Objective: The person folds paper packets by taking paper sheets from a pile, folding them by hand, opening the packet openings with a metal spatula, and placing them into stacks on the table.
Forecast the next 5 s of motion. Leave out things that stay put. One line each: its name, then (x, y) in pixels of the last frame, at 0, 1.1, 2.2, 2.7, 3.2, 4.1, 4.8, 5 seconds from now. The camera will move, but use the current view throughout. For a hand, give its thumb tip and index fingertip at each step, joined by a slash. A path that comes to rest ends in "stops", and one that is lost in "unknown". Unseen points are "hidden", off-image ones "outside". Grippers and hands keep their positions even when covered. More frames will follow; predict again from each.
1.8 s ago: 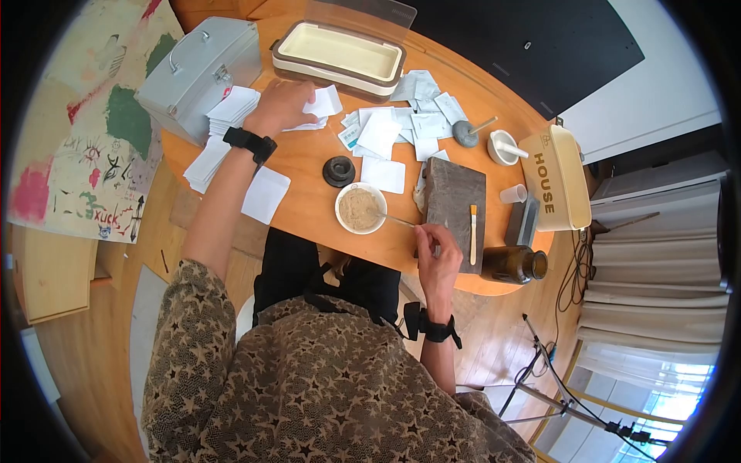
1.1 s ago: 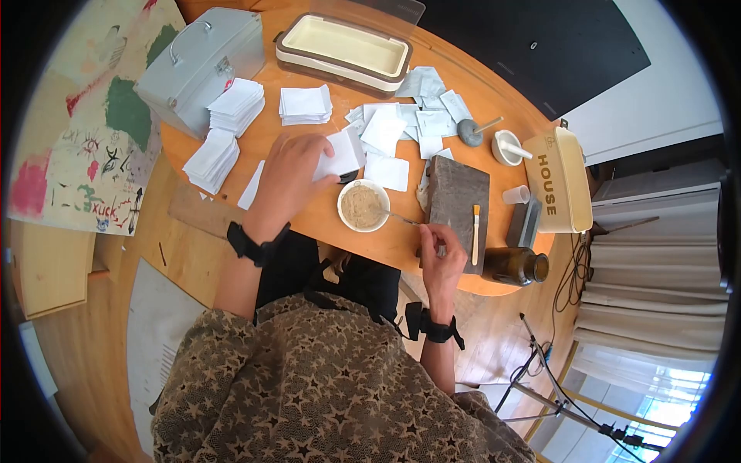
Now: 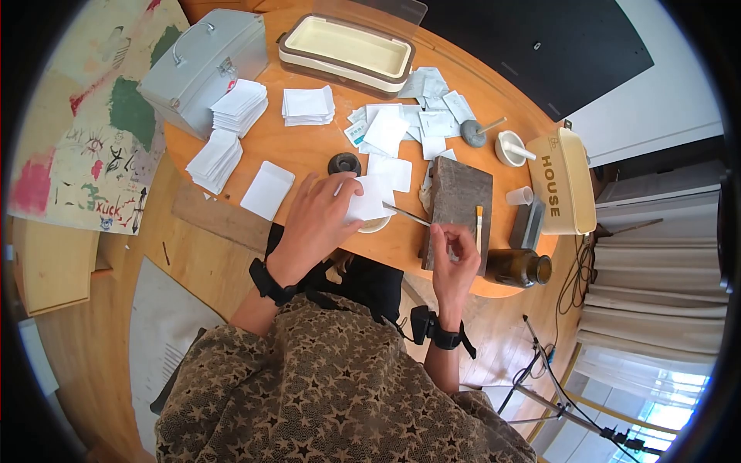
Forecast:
white paper packet: (367, 198) (274, 181) (270, 184) (267, 184) (271, 191) stops
left hand: (354, 222)/(353, 193) (277, 201)/(260, 184) (275, 208)/(260, 193) (276, 207)/(260, 191) (284, 193)/(272, 174) (304, 118)/(305, 92) stops

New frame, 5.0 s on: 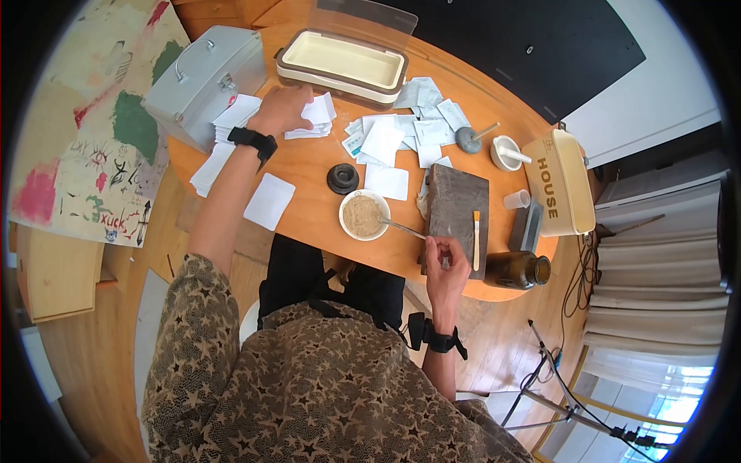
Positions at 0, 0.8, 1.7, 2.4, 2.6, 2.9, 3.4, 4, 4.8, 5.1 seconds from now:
white paper packet: (316, 111) (332, 166) (310, 109) (357, 199) (362, 207) (364, 207) (370, 207) (374, 205) (271, 195) (270, 196)
left hand: (304, 128)/(305, 102) (330, 186)/(322, 159) (308, 127)/(302, 103) (344, 220)/(348, 189) (349, 229)/(357, 196) (349, 230)/(357, 196) (356, 231)/(364, 194) (368, 229)/(370, 195) (276, 215)/(259, 191) (275, 216)/(260, 196)

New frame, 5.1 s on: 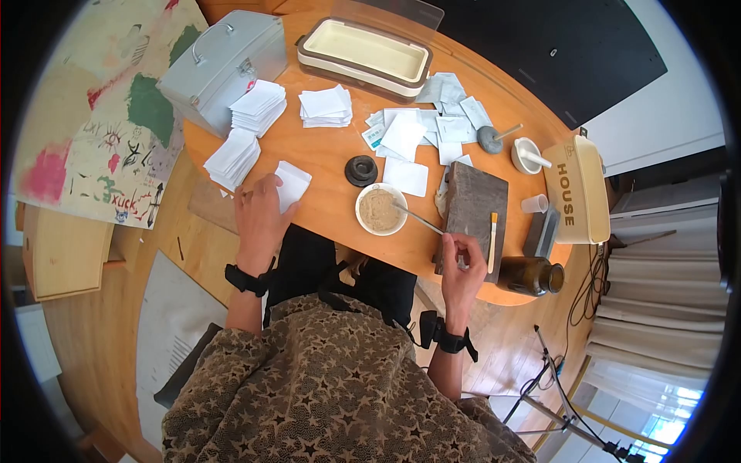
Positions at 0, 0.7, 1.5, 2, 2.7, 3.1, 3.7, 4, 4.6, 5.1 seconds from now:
white paper packet: (287, 185) (293, 182) (300, 177) (293, 191) stops
white paper packet: (324, 102) (324, 102) (324, 102) (324, 102) (331, 101) (348, 132) (371, 201) (377, 207) stops
left hand: (290, 205)/(276, 184) (293, 205)/(276, 179) (301, 199)/(287, 172) (319, 134)/(314, 110) (323, 119)/(319, 96) (337, 155)/(334, 128) (352, 221)/(358, 194) (359, 229)/(364, 198) (360, 230)/(366, 196) (365, 228)/(374, 191)
right hand: (447, 237)/(449, 240) (439, 230)/(441, 233) (436, 226)/(439, 231) (442, 230)/(444, 234) (448, 240)/(448, 245) stops

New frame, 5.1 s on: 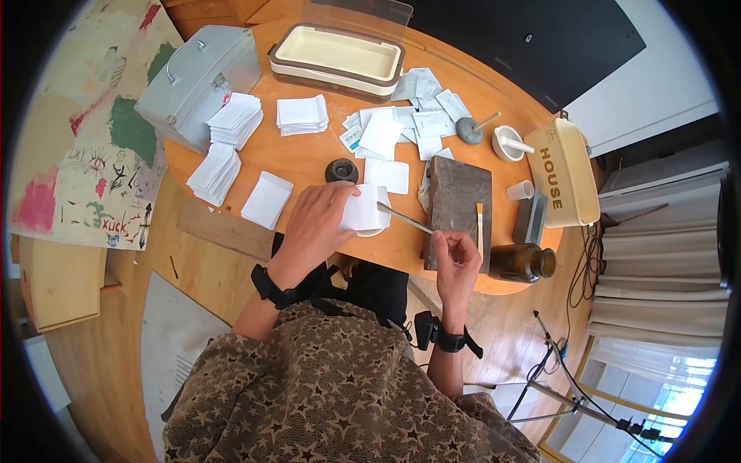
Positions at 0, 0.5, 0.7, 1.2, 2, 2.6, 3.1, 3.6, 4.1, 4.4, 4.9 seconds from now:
white paper packet: (364, 207) (379, 202) (381, 201) (351, 194) (265, 196) (265, 195) (265, 194) (263, 201) stops
left hand: (349, 231)/(354, 193) (365, 223)/(377, 178) (367, 223)/(378, 177) (343, 219)/(343, 170) (275, 217)/(258, 194) (275, 218)/(256, 192) (277, 219)/(258, 193) (286, 189)/(275, 161) (300, 127)/(297, 104) stops
right hand: (437, 232)/(438, 239) (432, 237)/(434, 234) (429, 238)/(430, 235) (443, 233)/(446, 234) (427, 230)/(430, 233) (422, 226)/(425, 230) (421, 224)/(423, 228) (424, 227)/(427, 233) (429, 235)/(430, 240) unknown

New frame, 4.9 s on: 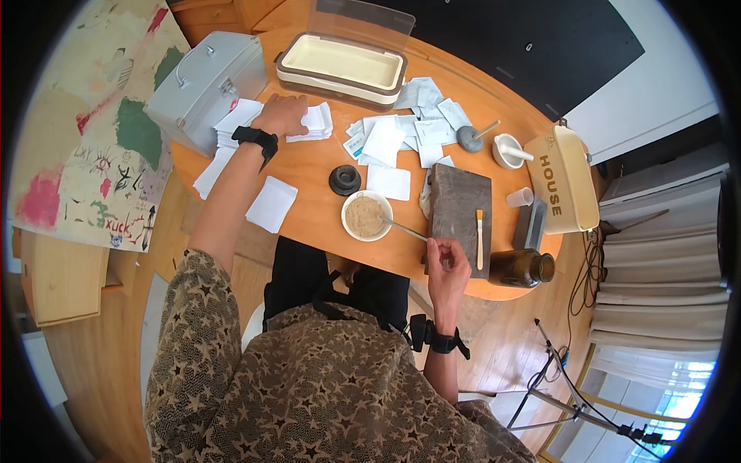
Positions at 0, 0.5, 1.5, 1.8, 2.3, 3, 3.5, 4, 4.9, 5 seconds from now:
white paper packet: (313, 118) (317, 111) (363, 205) (363, 206) (368, 207) (350, 202) (273, 194) stops
left hand: (302, 135)/(300, 114) (303, 128)/(302, 104) (349, 228)/(353, 197) (348, 228)/(352, 196) (356, 232)/(358, 200) (346, 230)/(340, 199) (276, 218)/(260, 192) (279, 222)/(262, 201) stops

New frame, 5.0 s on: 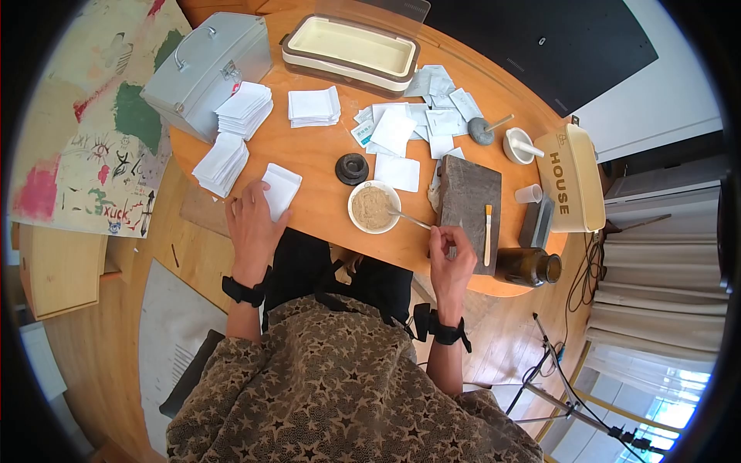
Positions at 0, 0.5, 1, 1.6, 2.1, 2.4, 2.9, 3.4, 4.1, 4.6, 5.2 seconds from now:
white paper packet: (314, 103) (314, 103) (314, 103) (314, 103) (314, 103) (314, 103) (321, 104) (321, 104) (357, 166) (376, 202) (378, 204)
left hand: (283, 213)/(264, 186) (286, 209)/(269, 182) (291, 208)/(273, 181) (294, 208)/(276, 180) (294, 191)/(280, 161) (301, 136)/(301, 103) (309, 120)/(311, 88) (306, 120)/(309, 87) (342, 188)/(348, 146) (355, 222)/(368, 179) (360, 226)/(371, 182)
right hand: (435, 230)/(437, 234) (436, 230)/(439, 235) (437, 230)/(440, 234) (436, 229)/(439, 235) (438, 230)/(441, 236) (439, 233)/(441, 238) (445, 235)/(447, 242) (445, 236)/(447, 241) (454, 235)/(454, 242) stops

